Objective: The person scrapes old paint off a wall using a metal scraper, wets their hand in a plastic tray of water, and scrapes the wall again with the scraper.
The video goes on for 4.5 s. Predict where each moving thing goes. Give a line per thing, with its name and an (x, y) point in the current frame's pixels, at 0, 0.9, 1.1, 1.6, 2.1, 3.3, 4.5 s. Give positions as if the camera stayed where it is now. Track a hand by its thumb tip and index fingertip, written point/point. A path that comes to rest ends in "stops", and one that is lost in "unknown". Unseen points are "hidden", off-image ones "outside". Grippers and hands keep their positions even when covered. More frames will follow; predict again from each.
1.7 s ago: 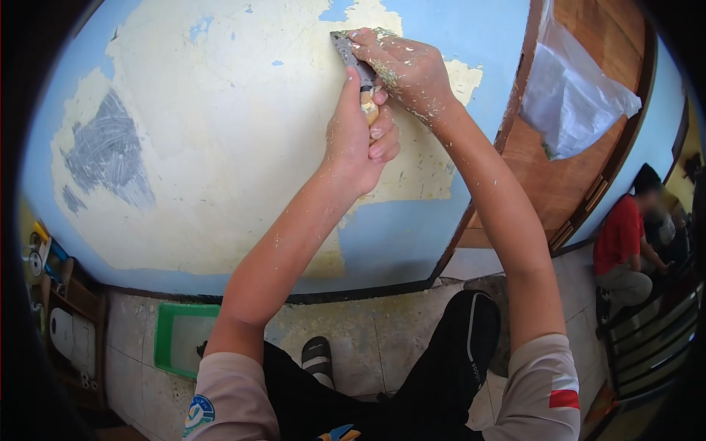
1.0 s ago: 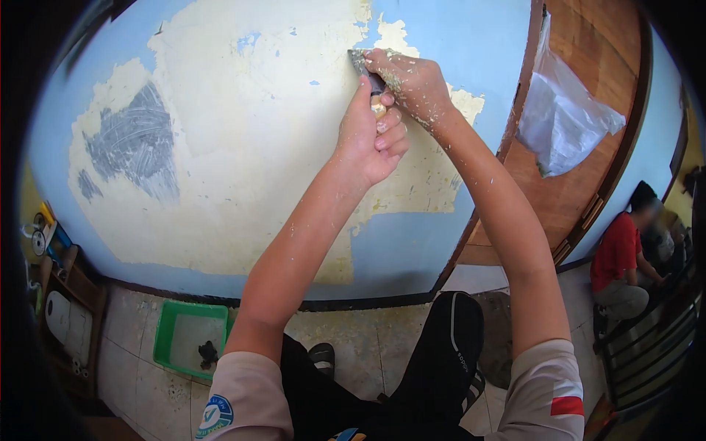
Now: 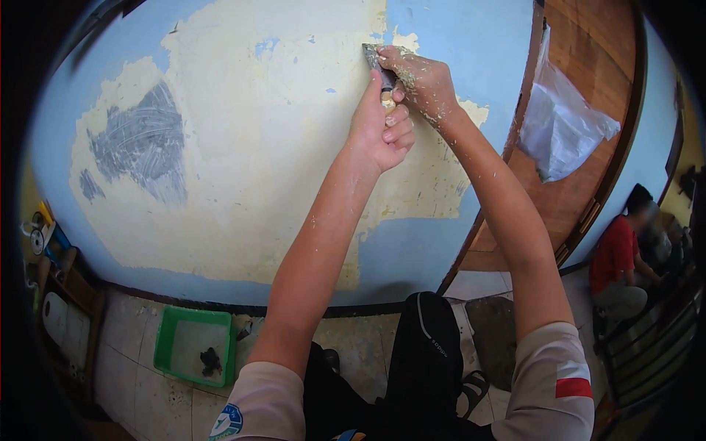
metal paint scraper with wooden handle: (386, 80) (395, 92) (394, 88) (388, 98) (397, 84) (391, 81) (397, 46)
right hand: (392, 75)/(380, 54) (400, 86)/(390, 64) (401, 83)/(389, 61) (394, 97)/(390, 71) (404, 86)/(393, 61) (395, 75)/(390, 54) (403, 49)/(391, 29)

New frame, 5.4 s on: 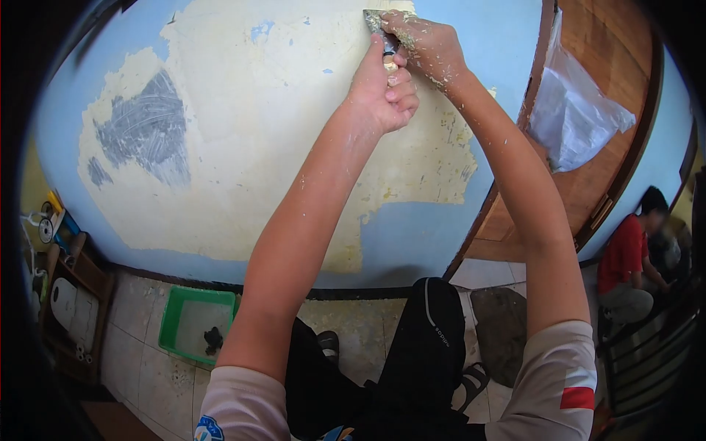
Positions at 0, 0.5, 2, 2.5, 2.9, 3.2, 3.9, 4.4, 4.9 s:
metal paint scraper with wooden handle: (387, 43) (386, 23) (371, 189) (393, 219) (428, 223) (429, 223) (452, 226) (450, 226) (454, 216)
left hand: (377, 32)/(400, 55) (374, 20)/(397, 44) (350, 175)/(367, 212) (383, 211)/(390, 240) (391, 231)/(390, 229) (426, 213)/(422, 217) (455, 208)/(447, 222) (453, 208)/(445, 223) (455, 197)/(447, 214)
right hand: (395, 35)/(383, 18) (395, 22)/(378, 7) (394, 210)/(382, 205) (388, 228)/(386, 227) (434, 227)/(417, 229) (431, 228)/(418, 245) (452, 227)/(445, 249) (450, 228)/(446, 249) (454, 217)/(451, 239)

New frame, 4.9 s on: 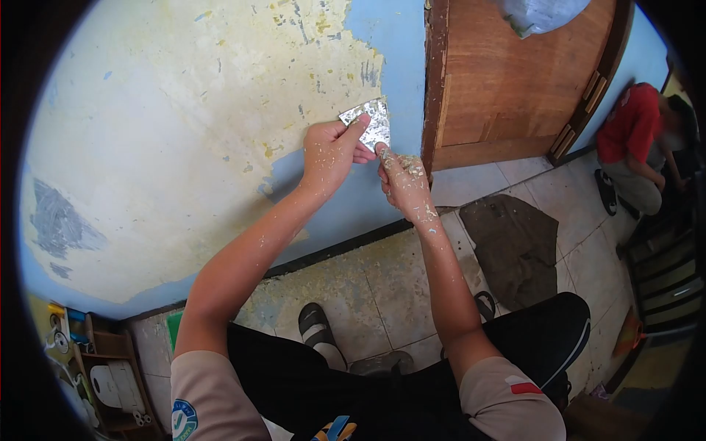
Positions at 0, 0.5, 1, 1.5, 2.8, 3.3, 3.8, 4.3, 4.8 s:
metal paint scraper with wooden handle: (377, 142) (376, 123) (381, 124) (384, 147) (373, 89) (380, 150) (381, 146) (376, 106) (380, 144)
left hand: (368, 115)/(367, 143) (364, 92)/(363, 122) (368, 93)/(366, 126) (378, 122)/(372, 148) (357, 62)/(358, 95) (373, 124)/(370, 152) (373, 123)/(372, 151) (367, 80)/(363, 113) (375, 121)/(370, 149)
right hand: (380, 144)/(386, 177) (376, 123)/(386, 159) (380, 127)/(390, 164) (386, 151)/(389, 181) (374, 96)/(387, 137) (380, 155)/(383, 184) (380, 152)/(386, 183) (379, 114)/(387, 155) (381, 150)/(384, 184)

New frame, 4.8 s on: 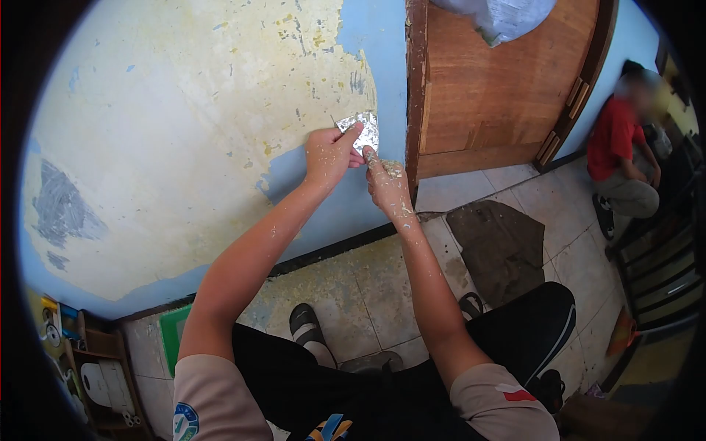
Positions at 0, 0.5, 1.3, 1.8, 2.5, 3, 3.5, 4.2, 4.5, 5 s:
metal paint scraper with wooden handle: (366, 146) (363, 130) (363, 123) (358, 103) (354, 99) (348, 104) (342, 89) (343, 87) (347, 95) (338, 96)
left hand: (362, 124)/(357, 149) (356, 106)/(354, 133) (358, 98)/(354, 123) (351, 76)/(345, 106) (350, 74)/(343, 104) (343, 76)/(339, 106) (337, 68)/(334, 95) (342, 65)/(330, 95) (344, 68)/(337, 99) (336, 68)/(327, 99)
right hand: (367, 150)/(370, 182) (362, 134)/(366, 165) (360, 125)/(367, 158) (357, 104)/(369, 141) (355, 102)/(366, 138) (349, 106)/(356, 139) (342, 91)/(350, 128) (344, 87)/(351, 130) (350, 90)/(361, 132) (339, 91)/(351, 132)

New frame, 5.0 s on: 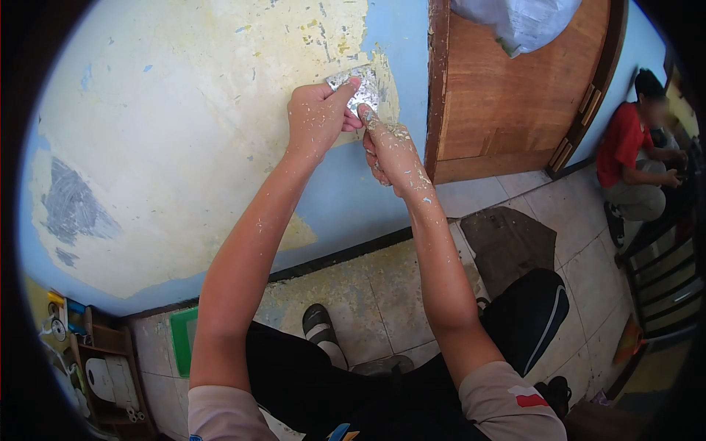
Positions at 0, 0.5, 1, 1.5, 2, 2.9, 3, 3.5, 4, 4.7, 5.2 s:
metal paint scraper with wooden handle: (363, 105) (357, 93) (363, 103) (363, 100) (362, 99) (355, 97) (351, 85) (351, 95) (352, 74) (353, 60) (354, 58)
left hand: (361, 76)/(352, 107) (355, 68)/(346, 100) (360, 78)/(352, 110) (360, 74)/(351, 105) (359, 72)/(351, 104) (352, 71)/(345, 103) (348, 63)/(343, 94) (348, 65)/(337, 95) (350, 46)/(338, 80) (352, 34)/(337, 67) (355, 30)/(339, 64)
right hand: (364, 99)/(375, 140) (360, 91)/(371, 133) (365, 101)/(374, 141) (365, 99)/(376, 139) (363, 95)/(373, 138) (356, 97)/(365, 134) (351, 90)/(361, 128) (353, 90)/(361, 131) (354, 74)/(360, 116) (354, 58)/(365, 103) (355, 54)/(361, 98)

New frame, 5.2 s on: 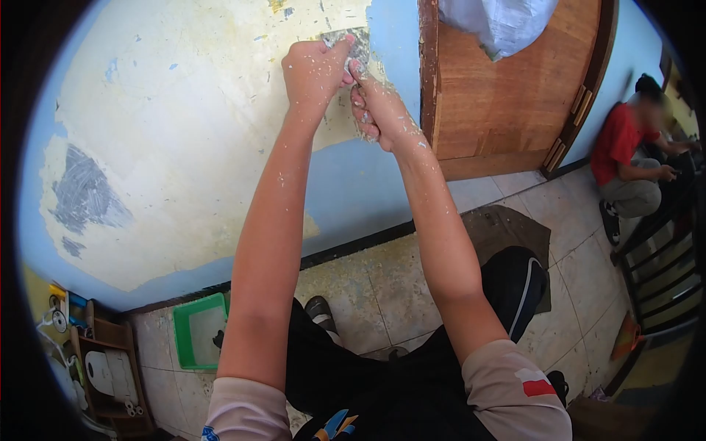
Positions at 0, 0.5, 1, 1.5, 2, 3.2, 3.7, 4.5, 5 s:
metal paint scraper with wooden handle: (354, 65) (360, 75) (360, 50) (361, 36) (359, 46) (374, 101) (366, 88) (357, 97) (357, 88)
left hand: (355, 41)/(342, 70) (360, 46)/(347, 76) (357, 25)/(348, 57) (361, 14)/(349, 46) (360, 22)/(349, 56) (370, 81)/(369, 107) (366, 65)/(358, 95) (360, 68)/(345, 93) (360, 56)/(341, 81)
right hand: (355, 61)/(360, 99) (361, 63)/(370, 101) (361, 43)/(369, 81) (364, 33)/(374, 74) (362, 42)/(372, 83) (376, 100)/(387, 136) (368, 84)/(378, 122) (353, 94)/(353, 120) (354, 83)/(356, 114)

